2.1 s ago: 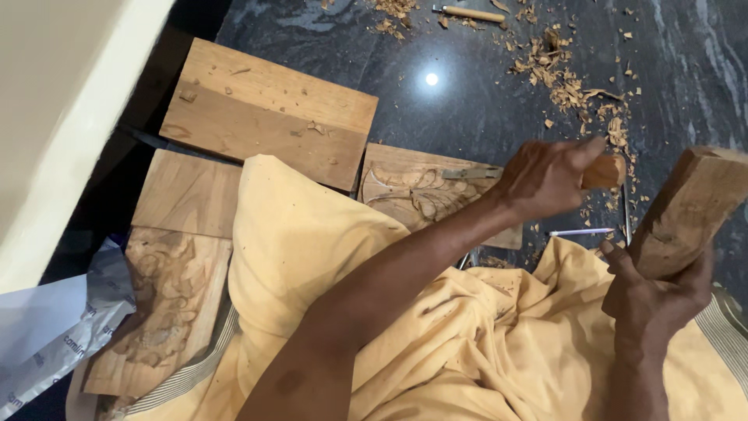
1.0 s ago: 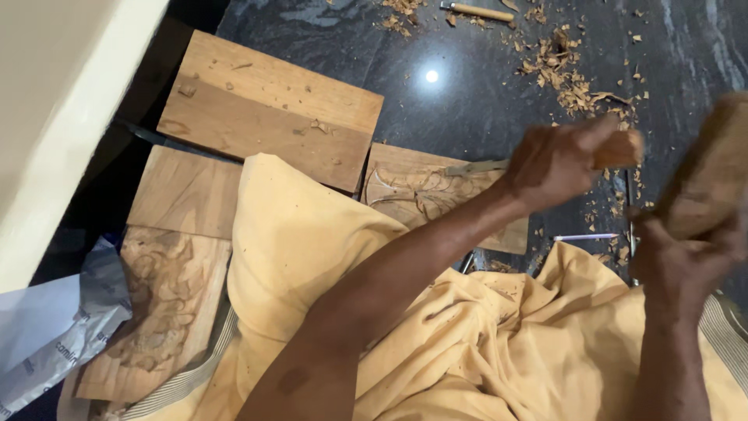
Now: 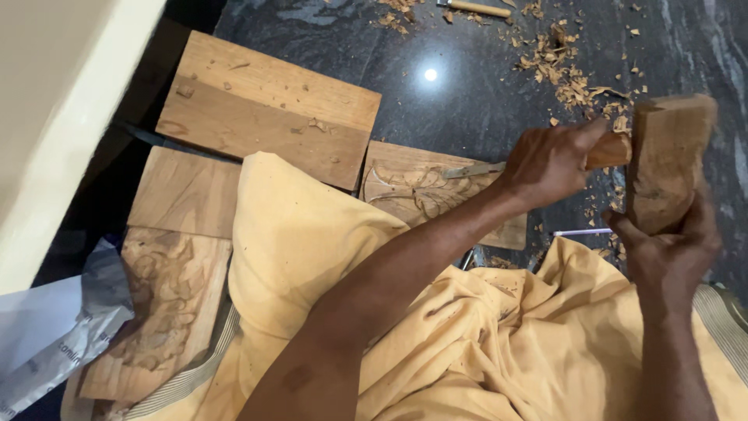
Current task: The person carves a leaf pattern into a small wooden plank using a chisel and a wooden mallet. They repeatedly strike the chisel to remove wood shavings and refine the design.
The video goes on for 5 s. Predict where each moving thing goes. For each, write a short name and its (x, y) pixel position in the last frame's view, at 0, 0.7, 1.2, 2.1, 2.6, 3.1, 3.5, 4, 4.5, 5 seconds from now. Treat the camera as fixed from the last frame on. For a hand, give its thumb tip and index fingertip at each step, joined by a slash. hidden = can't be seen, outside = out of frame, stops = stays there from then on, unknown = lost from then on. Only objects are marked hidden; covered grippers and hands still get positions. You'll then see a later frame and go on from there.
wooden block mallet: (666, 173) (692, 167) (715, 220) (682, 211) (678, 232) (695, 306) (698, 332) (690, 321) (671, 312) (682, 314)
wooden-handled chisel: (543, 160) (546, 156) (546, 187) (553, 184) (566, 191) (439, 228) (529, 265) (478, 236) (531, 149) (580, 234)
left hand: (582, 157)/(603, 125) (582, 154)/(599, 126) (590, 194)/(607, 182) (582, 177)/(599, 159) (589, 153)/(587, 143) (405, 119)/(384, 89) (466, 162)/(458, 144) (433, 164)/(428, 154) (468, 124)/(469, 122) (477, 277)/(473, 278)
right hand: (616, 212)/(665, 191) (616, 206)/(667, 184) (643, 250)/(696, 233) (611, 240)/(668, 218) (624, 249)/(651, 238) (646, 315)/(662, 302) (648, 338)/(663, 323) (640, 335)/(657, 312) (629, 324)/(644, 300) (636, 326)/(647, 312)

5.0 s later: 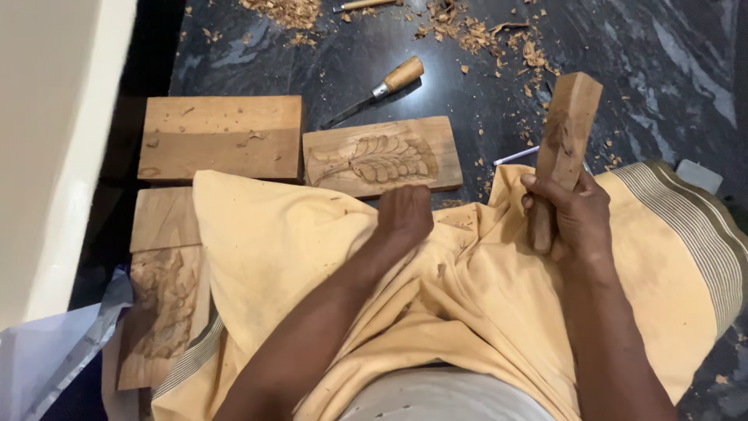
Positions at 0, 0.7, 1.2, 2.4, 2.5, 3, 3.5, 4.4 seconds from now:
wooden block mallet: (561, 156) (567, 166) (562, 169) (523, 125) (512, 106) (415, 84) (459, 32) (454, 59)
small all-metal chisel: (423, 197) (414, 193) (373, 124) (368, 115) (368, 113) (375, 117) stops
left hand: (424, 199)/(425, 202) (430, 214)/(428, 212) (379, 128)/(385, 125) (379, 117)/(376, 119) (381, 117)/(377, 119) (387, 121)/(385, 114) (381, 121)/(380, 115) (380, 122)/(378, 121)
right hand: (529, 180)/(540, 167) (531, 187)/(545, 170) (528, 187)/(542, 170) (489, 173)/(521, 133) (479, 155)/(515, 108) (442, 126)/(435, 60) (449, 101)/(488, 24) (444, 118)/(481, 46)

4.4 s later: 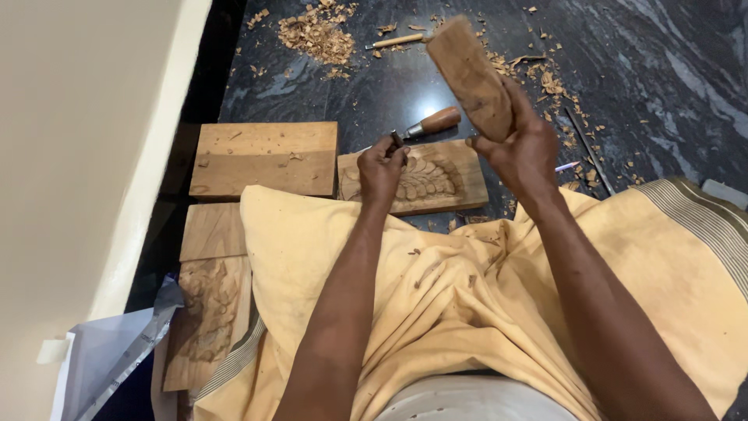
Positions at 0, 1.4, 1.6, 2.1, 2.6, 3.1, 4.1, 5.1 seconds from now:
wooden block mallet: (476, 87) (474, 72) (428, 135) (432, 129) (484, 103) (471, 90) (462, 70) (434, 104)
right hand: (467, 141)/(501, 74) (463, 131)/(502, 61) (457, 152)/(444, 103) (460, 164)/(450, 107) (478, 159)/(514, 92) (464, 150)/(501, 79) (457, 129)/(489, 52) (464, 144)/(452, 89)

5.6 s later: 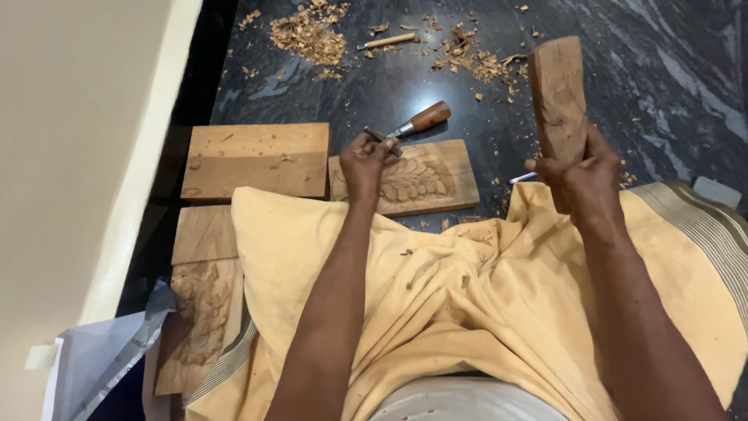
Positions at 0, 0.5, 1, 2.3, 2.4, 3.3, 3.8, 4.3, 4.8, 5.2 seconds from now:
wooden block mallet: (561, 117) (538, 91) (468, 94) (471, 90) (476, 87) (444, 103) (440, 101) (449, 110) (469, 87) (436, 117)
small all-metal chisel: (381, 140) (401, 136) (395, 131) (396, 136) (398, 136) (395, 139) (402, 139) (380, 136) (399, 140) (404, 142)
left hand: (389, 139)/(387, 138) (409, 142)/(408, 139) (404, 142)/(402, 136) (406, 140)/(404, 143) (406, 140)/(404, 143) (403, 143)/(404, 142) (406, 146)/(408, 136) (387, 136)/(389, 133) (407, 145)/(406, 146) (406, 149)/(409, 139)
right hand: (533, 163)/(561, 122) (512, 151)/(554, 91) (477, 150)/(493, 86) (465, 149)/(502, 82) (465, 146)/(506, 77) (450, 153)/(473, 89) (448, 151)/(463, 91) (465, 158)/(478, 95) (465, 144)/(503, 74) (461, 155)/(459, 104)

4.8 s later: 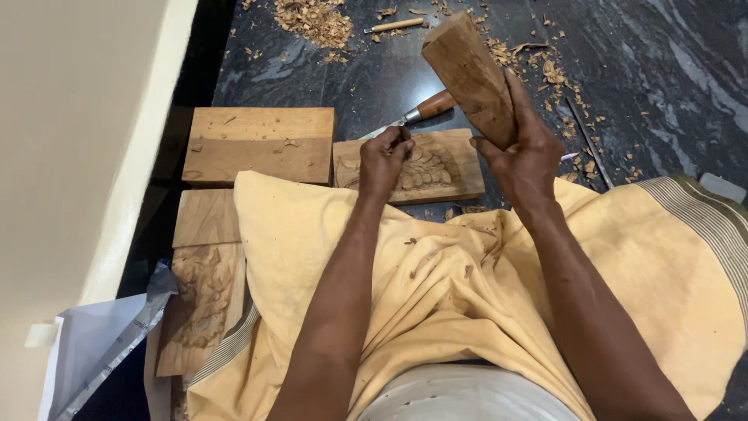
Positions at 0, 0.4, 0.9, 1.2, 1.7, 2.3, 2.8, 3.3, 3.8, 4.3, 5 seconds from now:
wooden block mallet: (476, 84) (441, 114) (490, 87) (496, 79) (487, 80) (431, 113) (562, 72) (544, 84) (527, 68) (493, 75) (465, 90)
small all-metal chisel: (403, 137) (407, 138) (388, 131) (395, 135) (398, 136) (406, 137) (383, 125) (414, 129) stops
left hand: (410, 141)/(410, 143) (409, 146)/(413, 135) (394, 135)/(395, 132) (402, 140)/(404, 139) (405, 141)/(408, 140) (406, 147)/(410, 134) (388, 124)/(386, 121) (424, 136)/(422, 136) (424, 137)/(422, 133) (418, 136)/(416, 129) (417, 136)/(418, 129)
right hand: (470, 141)/(510, 71) (465, 153)/(465, 101) (485, 146)/(519, 76) (486, 139)/(529, 67) (480, 140)/(518, 68) (460, 157)/(456, 104) (539, 135)/(591, 65) (533, 144)/(577, 77) (514, 130)/(563, 55) (488, 138)/(528, 63) (475, 146)/(495, 78)

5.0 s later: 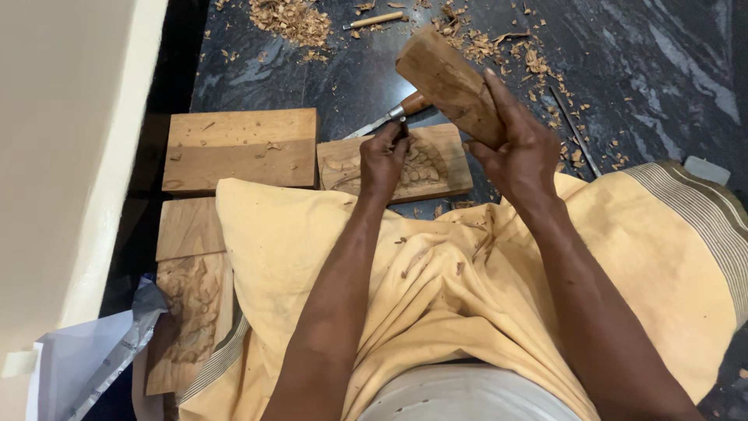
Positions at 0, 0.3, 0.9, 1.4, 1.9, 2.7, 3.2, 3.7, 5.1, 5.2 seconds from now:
wooden block mallet: (456, 90) (444, 105) (495, 86) (478, 81) (461, 105) (479, 79) (449, 118) (501, 78) (476, 71) (453, 90)
right hand: (468, 146)/(486, 77) (470, 149)/(465, 100) (496, 144)/(530, 71) (484, 133)/(506, 71) (483, 155)/(490, 95) (484, 135)/(514, 69) (478, 148)/(470, 102) (496, 139)/(535, 64) (478, 133)/(511, 59) (475, 136)/(480, 75)

